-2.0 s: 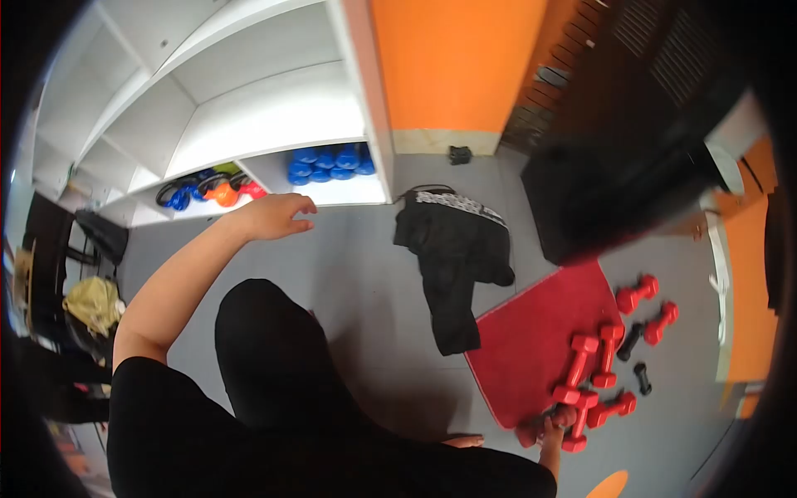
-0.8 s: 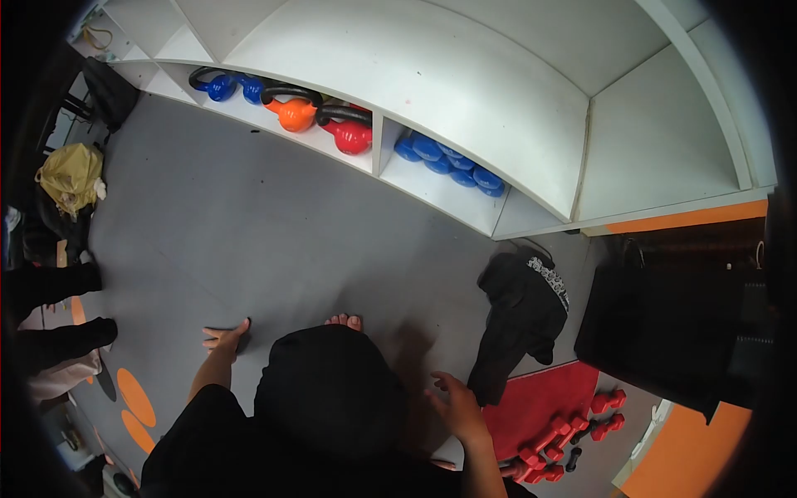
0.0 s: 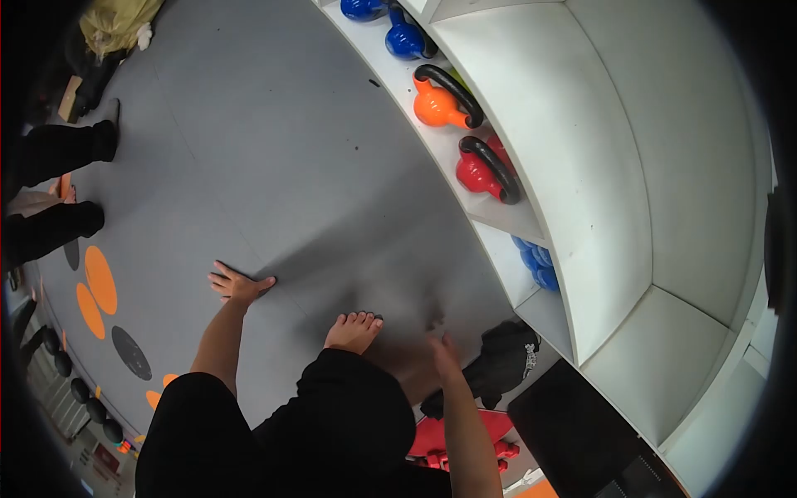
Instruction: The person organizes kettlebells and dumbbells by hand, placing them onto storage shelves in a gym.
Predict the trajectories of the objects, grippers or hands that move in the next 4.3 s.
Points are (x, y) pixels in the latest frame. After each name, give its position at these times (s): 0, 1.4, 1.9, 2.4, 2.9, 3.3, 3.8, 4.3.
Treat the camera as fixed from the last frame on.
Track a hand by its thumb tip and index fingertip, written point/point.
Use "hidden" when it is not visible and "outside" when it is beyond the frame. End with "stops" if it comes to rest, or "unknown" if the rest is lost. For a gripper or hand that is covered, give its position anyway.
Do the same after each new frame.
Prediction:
blue dumbbell: hidden hidden hidden hidden hidden hidden (534, 301) (393, 301)
left hand: (271, 282)/(215, 263) (308, 257)/(248, 230) (319, 244)/(249, 225) (322, 247)/(252, 228) (344, 363)/(330, 341) (354, 337)/(343, 320) (352, 330)/(341, 316) (342, 341)/(330, 325)
right hand: (432, 332)/(446, 328) (376, 247)/(447, 240) (375, 249)/(444, 238) (383, 252)/(452, 244) (563, 279)/(578, 274) (574, 246)/(586, 246) (553, 283)/(563, 271) (381, 306)/(386, 302)

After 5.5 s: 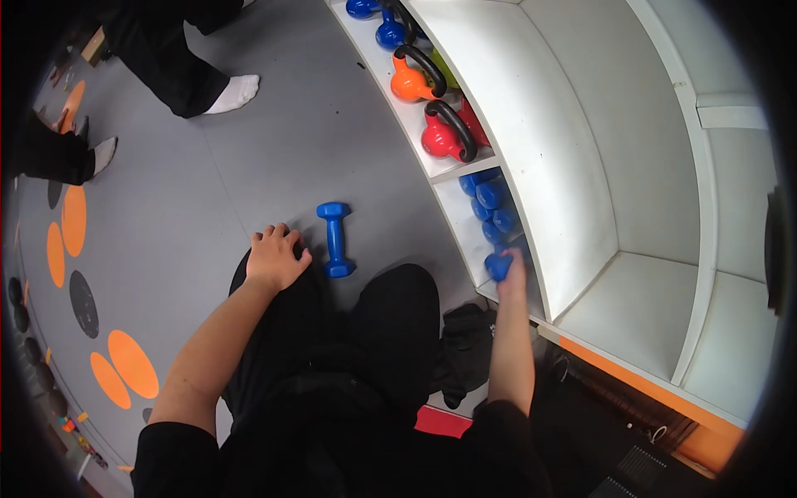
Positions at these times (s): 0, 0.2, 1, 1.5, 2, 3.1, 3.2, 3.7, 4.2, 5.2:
blue dumbbell: (335, 239) (335, 239) (335, 239) (335, 239) (335, 239) (335, 239) (335, 239) (339, 242) (331, 221) (334, 488)
blue dumbbell: (504, 261) (468, 274) (361, 228) (363, 218) (367, 219) (326, 497) (319, 490) (330, 470) (336, 472) (336, 472)
left hand: (305, 252)/(296, 243) (303, 254)/(293, 242) (286, 256)/(281, 245) (277, 258)/(283, 237) (323, 261)/(323, 252) (318, 306)/(326, 292) (318, 306)/(327, 290) (329, 281)/(344, 279) (324, 244)/(342, 233) (360, 448)/(377, 427)
right hand: (509, 248)/(508, 249) (459, 275)/(460, 270) (358, 222)/(371, 218) (358, 209)/(374, 210) (356, 213)/(373, 210) (335, 491)/(334, 494) (328, 485)/(326, 487) (329, 467)/(326, 473) (317, 474)/(329, 473) (348, 490)/(346, 490)

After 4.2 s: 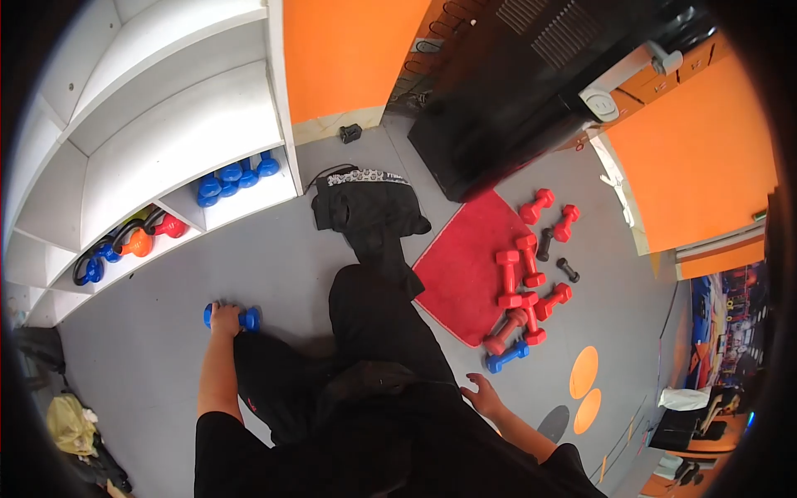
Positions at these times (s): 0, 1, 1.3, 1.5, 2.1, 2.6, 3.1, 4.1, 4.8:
blue dumbbell: (232, 317) (519, 367) (527, 387) (523, 373) (521, 363) stops
blue dumbbell: hidden hidden hidden hidden hidden (232, 168) (232, 168) (274, 296) (278, 311)
left hand: (240, 328)/(235, 311) (348, 357)/(335, 333) (272, 366)/(265, 351) (261, 365)/(253, 352) (244, 351)/(230, 347) (235, 360)/(203, 381) stops
right hand: (461, 390)/(470, 376) (516, 354)/(516, 357) (523, 380)/(523, 382) (522, 370)/(524, 374) (499, 326)/(513, 311) (332, 308)/(328, 298) (245, 206)/(249, 185) (283, 302)/(279, 290) (199, 166)/(213, 164)

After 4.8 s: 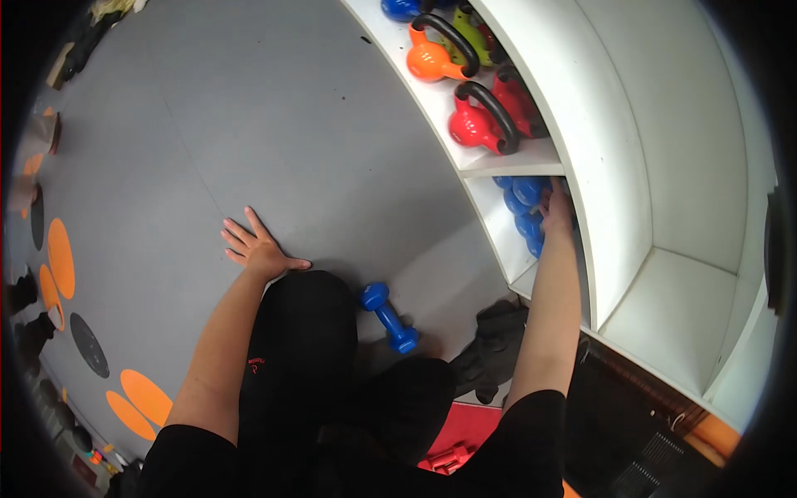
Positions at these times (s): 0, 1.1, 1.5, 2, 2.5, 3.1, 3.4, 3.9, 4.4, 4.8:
blue dumbbell: (389, 317) (389, 317) (390, 317) (396, 307) (473, 457) (402, 496) (400, 477) (416, 495) stops
blue dumbbell: (540, 190) (426, 303) (428, 310) (427, 313) (496, 465) outside (419, 483) stops
right hand: (552, 171)/(548, 181) (416, 313)/(432, 294) (385, 328)/(403, 311) (393, 326)/(405, 308) (464, 476)/(469, 460) (425, 497)/(418, 490) (417, 477)/(410, 481) (425, 479)/(438, 479) (413, 418)/(445, 409) (539, 272)/(550, 267)

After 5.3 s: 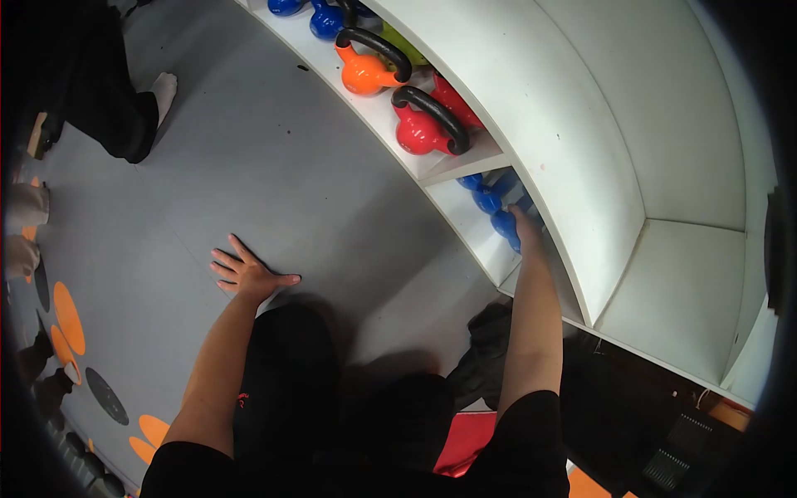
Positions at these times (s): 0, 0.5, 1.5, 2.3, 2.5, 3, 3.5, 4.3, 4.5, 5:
blue dumbbell: (526, 234) (495, 277) (475, 454) (480, 486) (473, 473) stops
blue dumbbell: (513, 217) (470, 277) (391, 340) (368, 376) (373, 382) (468, 485) outside (464, 485) stops
left hand: (297, 282)/(227, 239) (297, 282)/(225, 240) (404, 338)/(391, 321) (385, 359)/(375, 360) (391, 365)/(379, 365) (483, 475)/(475, 467) outside/(421, 471) (277, 366)/(274, 340) (257, 312)/(247, 288) (281, 292)/(225, 259)
right hand: (506, 208)/(517, 214) (462, 282)/(465, 287) (479, 463)/(480, 454) (487, 481)/(483, 479) (478, 470)/(472, 473) outside/(470, 487) (460, 494)/(457, 496) (462, 485)/(480, 481) (436, 487)/(460, 475) (407, 438)/(435, 426)

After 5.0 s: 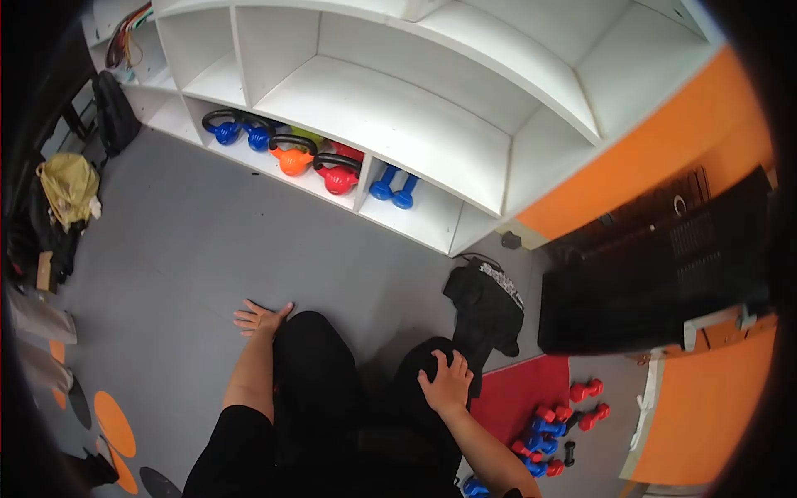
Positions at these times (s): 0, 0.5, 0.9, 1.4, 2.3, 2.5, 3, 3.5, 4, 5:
blue dumbbell: (406, 190) (406, 190) (415, 194) (422, 299) (541, 488) (545, 473) (549, 460) (562, 465) hidden hidden
blue dumbbell: (385, 182) (385, 182) (385, 182) (385, 182) (385, 182) (385, 182) (385, 182) (385, 182) (385, 182) (381, 207)
left hand: (291, 309)/(246, 302) (269, 289)/(240, 300) (270, 290)/(240, 299) (271, 290)/(242, 299) (238, 331)/(228, 338) (255, 313)/(246, 316) (324, 341)/(310, 318) (343, 346)/(323, 320) (340, 337)/(322, 314) (331, 317)/(319, 305)
right hand: (423, 374)/(439, 353) (410, 267)/(427, 248) (407, 175)/(408, 182) (419, 304)/(419, 301) (537, 484)/(538, 486) (537, 473)/(545, 473) (535, 467)/(544, 464) (525, 417)/(536, 405) (397, 294)/(406, 269) (379, 230)/(378, 216)

